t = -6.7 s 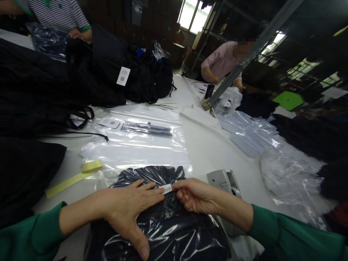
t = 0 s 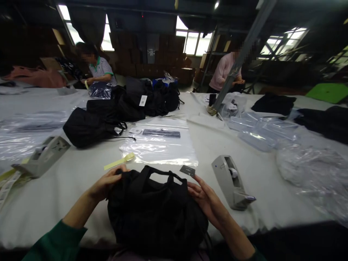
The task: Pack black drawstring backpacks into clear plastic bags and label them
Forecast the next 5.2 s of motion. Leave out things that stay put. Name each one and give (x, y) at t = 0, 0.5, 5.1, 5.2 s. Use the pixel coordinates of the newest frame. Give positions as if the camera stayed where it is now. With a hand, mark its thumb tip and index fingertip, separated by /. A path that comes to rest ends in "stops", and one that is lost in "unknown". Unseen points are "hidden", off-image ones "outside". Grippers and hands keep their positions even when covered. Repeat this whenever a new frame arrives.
black drawstring backpack: (155, 214) (155, 206) (161, 186) (160, 179)
left hand: (123, 171)/(125, 172) (120, 157)/(129, 176) (138, 163)/(133, 162) (146, 159)/(144, 150)
right hand: (199, 179)/(191, 173) (175, 186)/(171, 171) unknown

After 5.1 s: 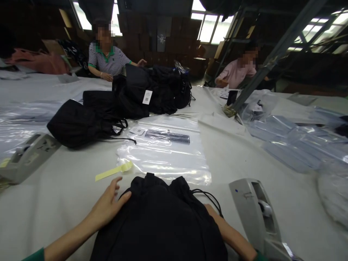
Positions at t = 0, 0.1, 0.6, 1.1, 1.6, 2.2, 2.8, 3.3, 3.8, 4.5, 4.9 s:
black drawstring backpack: (160, 225) (159, 222) (166, 225) (162, 226) (159, 219) (159, 223) (159, 229) (176, 260) (194, 247) outside outside
black hang tag: hidden hidden hidden hidden hidden hidden hidden (206, 161) (241, 206) hidden (143, 185)
left hand: (132, 188)/(127, 180) (142, 187)/(141, 169) (170, 229)/(180, 208) unknown

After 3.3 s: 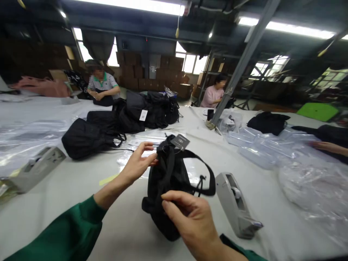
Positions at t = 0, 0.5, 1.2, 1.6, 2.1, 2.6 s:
black drawstring backpack: (169, 188) (180, 197) (148, 225) (126, 226) stops
black hang tag: (180, 141) (193, 154) (219, 181) (147, 169) (135, 197) hidden
left hand: (157, 154)/(153, 150) (168, 187)/(161, 188) (153, 172)/(151, 181) (112, 197)/(118, 200) (121, 194)/(131, 197) (122, 186)/(131, 191)
right hand: (165, 198)/(161, 197) (186, 192)/(178, 179) (213, 167)/(206, 157) (144, 165)/(140, 165) (136, 186)/(136, 188) (159, 210)/(154, 195)

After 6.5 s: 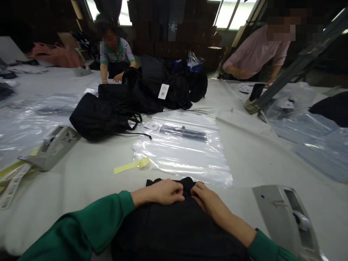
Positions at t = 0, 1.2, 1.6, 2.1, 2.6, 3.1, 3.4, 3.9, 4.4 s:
yellow label backing strip: (132, 166) (134, 165) (107, 154) stops
black drawstring backpack: (174, 225) (173, 217) (175, 205) stops
left hand: (184, 196)/(179, 195) (125, 165)/(124, 167) (95, 159)/(97, 161) (169, 156)/(166, 156) (168, 146)/(164, 152) (177, 158)/(173, 157) (180, 164)/(179, 155) (159, 149)/(162, 149) (139, 144)/(137, 144)
right hand: (196, 196)/(194, 201) (196, 190)/(191, 187) (217, 177)/(214, 174) (200, 158)/(199, 163) (192, 158)/(191, 155) (188, 164)/(190, 161) (193, 156)/(193, 161) (217, 158)/(212, 159) (220, 167)/(222, 169)

